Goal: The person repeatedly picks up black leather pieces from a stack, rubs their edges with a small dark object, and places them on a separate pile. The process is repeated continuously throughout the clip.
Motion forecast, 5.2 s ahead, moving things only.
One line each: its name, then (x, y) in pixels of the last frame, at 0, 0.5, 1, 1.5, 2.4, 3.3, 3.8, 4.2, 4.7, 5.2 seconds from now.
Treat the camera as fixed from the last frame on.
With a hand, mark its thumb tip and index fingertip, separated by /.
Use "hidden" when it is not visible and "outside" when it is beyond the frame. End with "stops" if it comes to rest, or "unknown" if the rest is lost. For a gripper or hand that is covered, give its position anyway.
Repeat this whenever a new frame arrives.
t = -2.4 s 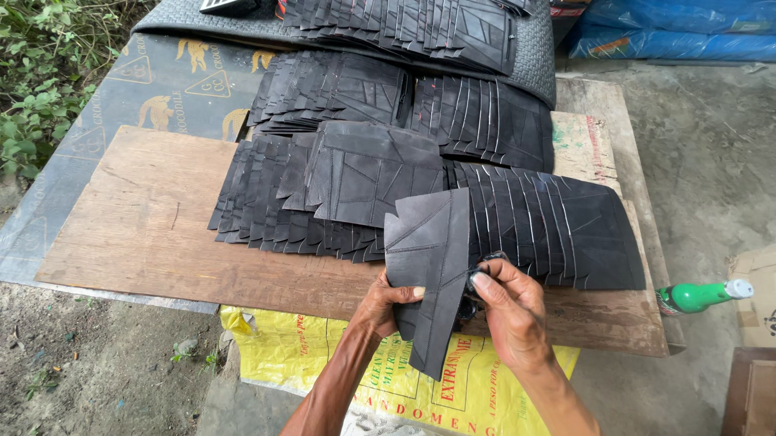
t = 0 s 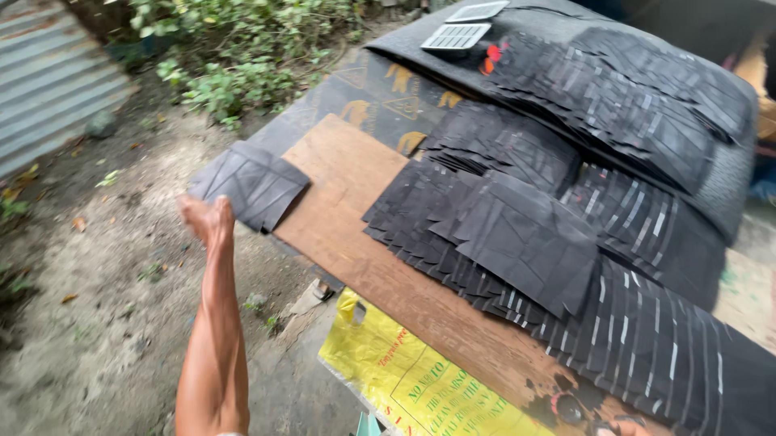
black patchwork leather piece: (531, 242) (531, 242) (531, 243) (470, 245) (477, 278) (540, 338) (539, 326) (535, 331) (549, 361) (547, 362)
small dark dye sponge: hidden (585, 414) (579, 407) (573, 414) (592, 418) (580, 427) (573, 435) (602, 428) (614, 406) (615, 406)
left hand: (219, 209)/(198, 202) (496, 260)/(466, 214) (489, 259)/(466, 210) (433, 221)/(418, 222) (462, 294)/(448, 266) (536, 358)/(538, 337) (533, 350)/(536, 333) (533, 356)/(535, 336) (540, 375)/(545, 353) (538, 372)/(544, 349)
right hand: (602, 434)/(608, 426) (589, 421)/(592, 407) (579, 416)/(578, 400) (575, 420)/(580, 409) (591, 426)/(598, 420) (580, 434)/(575, 433) outside outside (618, 415)/(612, 409) (621, 414)/(612, 407)

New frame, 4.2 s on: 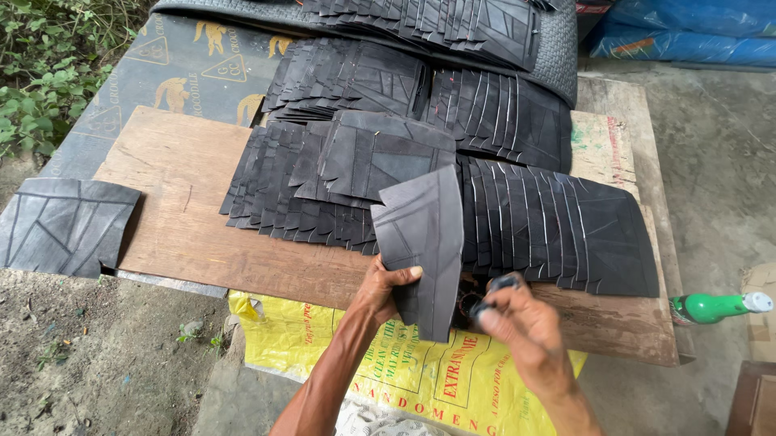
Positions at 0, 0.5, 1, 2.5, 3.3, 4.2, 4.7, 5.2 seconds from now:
black patchwork leather piece: (423, 248) (442, 270) (442, 271) (426, 316) (439, 324) (440, 325) (441, 316) (440, 307)
small dark dye sponge: (480, 311) (487, 288) (488, 287) (508, 304) (512, 282) (525, 281) (502, 307) (491, 317)
left hand: (421, 273)/(422, 253) (432, 287)/(432, 265) (430, 285)/(432, 262) (411, 325)/(421, 292) (421, 332)/(429, 297) (419, 334)/(430, 298) (422, 324)/(428, 290) (424, 314)/(428, 283)
right hand: (482, 321)/(479, 321) (490, 294)/(487, 291) (492, 292)/(487, 289) (510, 312)/(506, 302) (515, 291)/(513, 284) (528, 287)/(527, 277) (504, 317)/(501, 312) (493, 323)/(489, 318)

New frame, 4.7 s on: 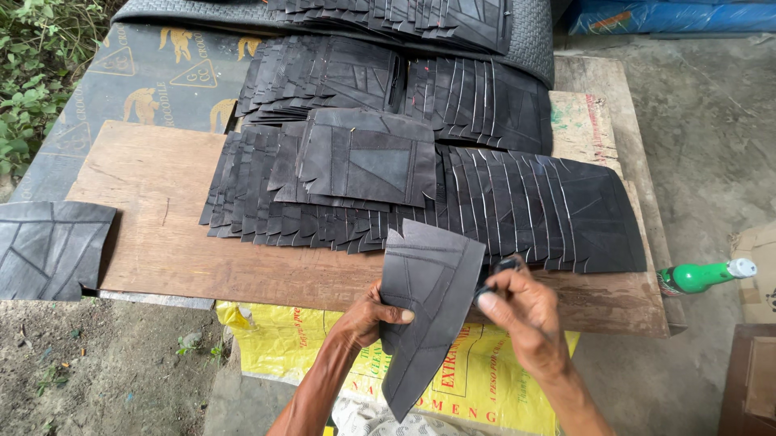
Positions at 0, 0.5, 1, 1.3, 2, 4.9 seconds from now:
black patchwork leather piece: (427, 309) (425, 300) (425, 294) (422, 290) (423, 291) outside
small dark dye sponge: (484, 296) (474, 306) (476, 292) (467, 310) (475, 291) hidden
left hand: (409, 318)/(413, 284) (410, 308)/(413, 277) (411, 303)/(412, 275) (411, 299)/(410, 270) (410, 301)/(413, 274) (30, 258)/outside
right hand: (486, 305)/(483, 300) (476, 312)/(472, 308) (476, 306)/(474, 303) (467, 318)/(468, 316) (475, 298)/(476, 297) unknown

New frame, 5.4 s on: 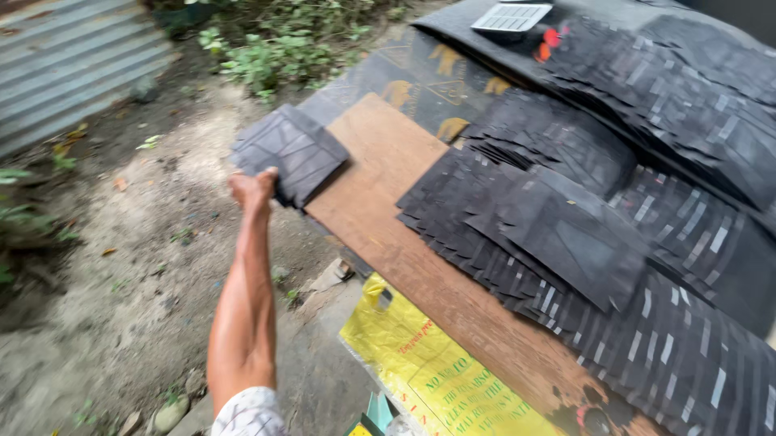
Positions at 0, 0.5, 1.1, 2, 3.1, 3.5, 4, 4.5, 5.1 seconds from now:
black patchwork leather piece: (575, 239) (575, 239) (573, 233) (557, 126) (566, 164) (530, 303) (571, 350) (578, 356) (577, 342)
small dark dye sponge: hidden (613, 432) (612, 432) (599, 421) (606, 423) (611, 430) (657, 421) (642, 419) (625, 431)
left hand: (273, 168)/(234, 171) (532, 246)/(499, 202) (541, 240)/(512, 203) (527, 171)/(530, 161) (502, 208)/(521, 190) (528, 314)/(525, 295) (577, 366)/(573, 337) (584, 368)/(584, 343) (583, 358)/(585, 338)
right hand: (618, 432)/(632, 425) outside/(627, 426) outside/(622, 429) (603, 431)/(609, 417) (611, 433)/(616, 419) outside/(626, 432) outside/(659, 419) (646, 430)/(635, 417) outside/(625, 431)

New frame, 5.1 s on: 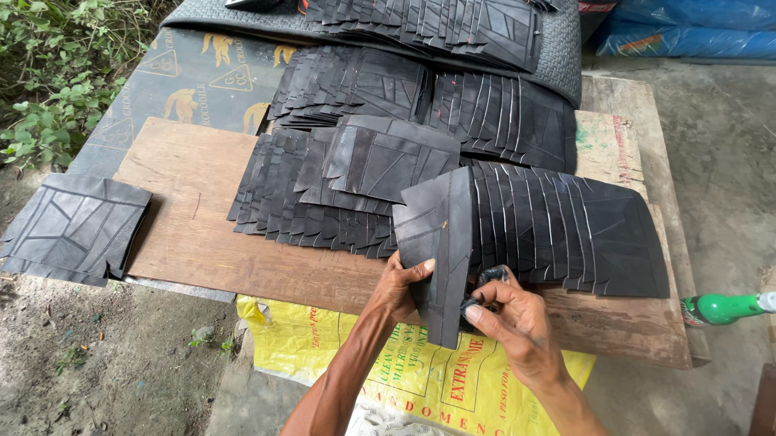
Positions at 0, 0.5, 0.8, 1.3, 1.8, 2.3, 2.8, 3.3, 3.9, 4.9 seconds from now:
black patchwork leather piece: (436, 252) (434, 247) (431, 243) (429, 242) (451, 276) (450, 275) (420, 275) (437, 300) (446, 315) (443, 307)
small dark dye sponge: (469, 308) (468, 311) (466, 326) (482, 309) (494, 273) (495, 280) (481, 305) (515, 288) (515, 261) (496, 291)
left hand: (436, 264)/(437, 246) (432, 259)/(432, 242) (431, 257)/(428, 238) (427, 258)/(425, 239) (443, 281)/(443, 260) (440, 282)/(439, 261) (414, 280)/(412, 258) (426, 302)/(430, 278) (433, 316)/(437, 292) (431, 309)/(433, 282)
right hand: (475, 312)/(471, 308) (472, 317)/(471, 315) (467, 330)/(467, 327) (485, 320)/(485, 317) (492, 283)/(491, 283) (500, 284)/(496, 281) (490, 310)/(482, 307) (516, 293)/(514, 284) (520, 267)/(518, 260) (500, 297)/(498, 291)

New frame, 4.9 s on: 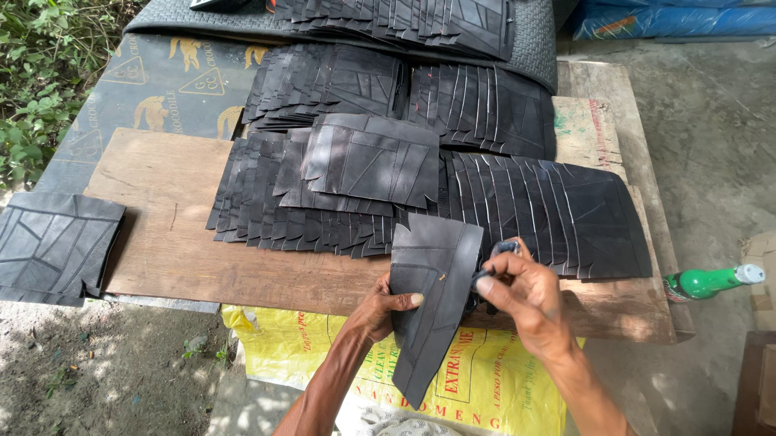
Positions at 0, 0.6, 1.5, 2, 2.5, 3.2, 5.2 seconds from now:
black patchwork leather piece: (432, 299) (431, 296) (432, 305) (432, 304) (432, 289) (428, 268) (3, 251)
small dark dye sponge: (480, 280) (477, 278) (499, 247) (490, 257) (474, 283) (469, 287) hidden
left hand: (419, 303)/(420, 276) (421, 298)/(422, 274) (418, 307)/(422, 278) (418, 306)/(422, 278) (424, 290)/(424, 267) (424, 276)/(422, 257) (103, 262)/(95, 254)
right hand: (484, 286)/(482, 279) (478, 290)/(478, 288) (506, 252)/(504, 240) (493, 260)/(490, 258) (478, 290)/(474, 285) (470, 294)/(468, 294) unknown

